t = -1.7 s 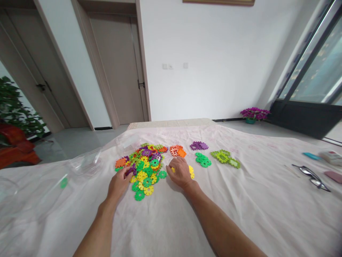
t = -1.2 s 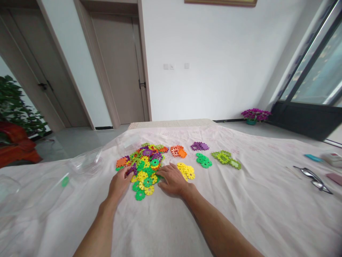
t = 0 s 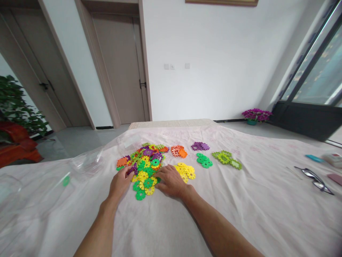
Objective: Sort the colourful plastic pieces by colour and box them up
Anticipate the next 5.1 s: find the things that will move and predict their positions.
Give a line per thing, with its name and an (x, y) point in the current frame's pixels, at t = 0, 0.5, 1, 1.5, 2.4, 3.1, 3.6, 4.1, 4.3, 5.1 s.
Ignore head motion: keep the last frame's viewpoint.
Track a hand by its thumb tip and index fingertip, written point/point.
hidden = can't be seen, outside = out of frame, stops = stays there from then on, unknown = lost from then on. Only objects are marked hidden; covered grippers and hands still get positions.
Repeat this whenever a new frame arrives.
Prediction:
yellow snowflake disc: (154, 181) (154, 181) (167, 169) (182, 161) hidden hidden hidden hidden hidden hidden
green snowflake disc: (163, 176) (163, 176) (163, 176) (163, 176) (164, 176) (190, 157) hidden hidden hidden hidden
green snowflake disc: hidden hidden (156, 181) (156, 181) (156, 181) (156, 181) (156, 181) (156, 180) (156, 180) (197, 156)
right hand: (155, 187)/(153, 178) (152, 186)/(151, 180) (163, 169)/(163, 172) (183, 158)/(184, 165) (164, 180)/(165, 173) (193, 156)/(190, 154) (182, 158)/(178, 157) (156, 183)/(158, 178) (156, 184)/(158, 178) (199, 156)/(198, 152)

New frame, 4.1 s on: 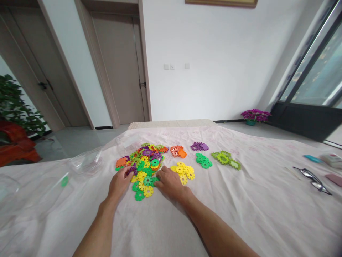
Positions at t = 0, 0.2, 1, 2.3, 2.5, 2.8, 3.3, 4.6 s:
green snowflake disc: (155, 181) (156, 180) (196, 156) (195, 160) (195, 160) (195, 160) hidden hidden
green snowflake disc: (148, 181) (148, 181) (148, 181) (155, 184) (156, 183) (158, 179) (187, 156) hidden
right hand: (155, 184)/(158, 179) (156, 185)/(158, 178) (199, 156)/(198, 153) (152, 192)/(149, 182) (154, 188)/(149, 182) (159, 179)/(152, 177) (189, 155)/(186, 151) (146, 193)/(149, 185)

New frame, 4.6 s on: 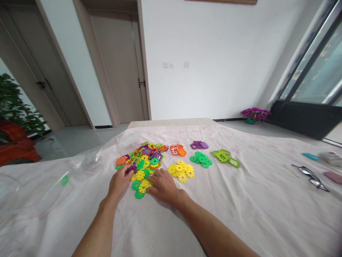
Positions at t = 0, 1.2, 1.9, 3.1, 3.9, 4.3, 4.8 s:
yellow snowflake disc: (143, 187) (143, 189) (168, 165) hidden hidden hidden hidden
green snowflake disc: (136, 185) (136, 185) (136, 185) (145, 183) (158, 166) (189, 154) hidden
right hand: (145, 191)/(149, 184) (143, 195)/(143, 185) (170, 163)/(168, 162) (146, 190)/(142, 179) (159, 169)/(157, 164) (191, 154)/(188, 151) (183, 156)/(177, 153)

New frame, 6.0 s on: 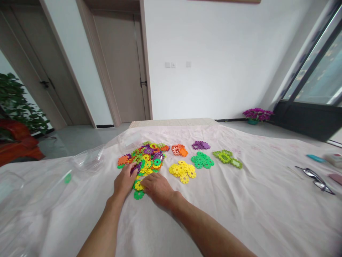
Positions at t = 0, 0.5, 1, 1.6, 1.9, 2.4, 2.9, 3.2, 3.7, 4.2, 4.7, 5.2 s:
yellow snowflake disc: (140, 184) (158, 170) hidden hidden hidden hidden hidden hidden hidden hidden hidden hidden
yellow snowflake disc: (144, 183) (144, 183) (144, 183) (148, 187) (153, 187) (168, 168) hidden hidden hidden hidden hidden hidden
pair of green snowflake discs: hidden (138, 190) (138, 190) (138, 190) (138, 190) (138, 190) (138, 191) (139, 193) (140, 188) (184, 155) hidden hidden
left hand: (136, 169)/(136, 164) (136, 169)/(136, 164) (135, 169)/(136, 164) (135, 169)/(136, 164) (136, 169)/(136, 164) (135, 169)/(136, 164) (134, 169)/(135, 164) (135, 169)/(135, 164) (134, 169)/(135, 164) (134, 169)/(135, 164) (134, 169)/(135, 165) (122, 167)/(125, 164)
right hand: (143, 190)/(143, 189) (161, 167)/(162, 172) (179, 157)/(178, 162) (148, 188)/(151, 189) (151, 193)/(152, 184) (166, 169)/(165, 169) (137, 206)/(134, 184) (138, 204)/(137, 194) (142, 191)/(140, 189) (188, 153)/(184, 150) (181, 157)/(175, 155) (153, 187)/(152, 190)

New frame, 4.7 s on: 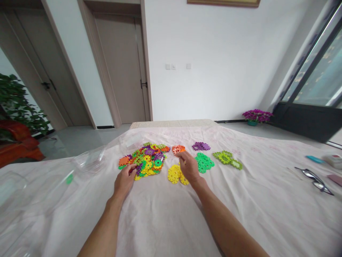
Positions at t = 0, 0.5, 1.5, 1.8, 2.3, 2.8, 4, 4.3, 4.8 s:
purple snowflake disc: hidden hidden hidden hidden (160, 157) (162, 155) (205, 149) (204, 149) hidden
left hand: (135, 169)/(136, 165) (123, 168)/(126, 165) (132, 169)/(132, 165) (131, 170)/(134, 166) stops
right hand: (182, 158)/(176, 156) (154, 188)/(153, 190) (154, 187)/(152, 186) (154, 186)/(153, 186) (157, 178)/(153, 175) (162, 158)/(165, 155) (201, 146)/(201, 145) (172, 155)/(170, 154) (160, 159)/(162, 155)

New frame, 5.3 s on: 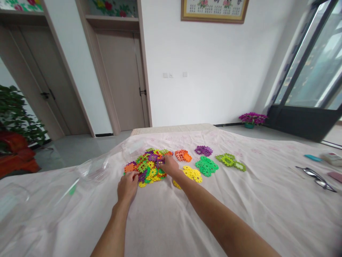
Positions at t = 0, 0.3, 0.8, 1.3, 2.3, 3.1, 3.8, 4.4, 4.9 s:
purple snowflake disc: (160, 163) (160, 161) (171, 155) (195, 151) hidden hidden hidden hidden hidden
green snowflake disc: (161, 172) (161, 172) (161, 172) (161, 172) (164, 172) (205, 159) hidden hidden hidden
yellow snowflake disc: hidden hidden hidden hidden hidden (161, 173) (160, 175) (165, 174) (184, 166)
right hand: (161, 165)/(163, 161) (161, 166)/(164, 159) (173, 156)/(174, 158) (188, 155)/(187, 153) (162, 169)/(161, 170) (203, 157)/(202, 153) (161, 179)/(160, 176) (164, 173)/(164, 173) (186, 161)/(184, 163)

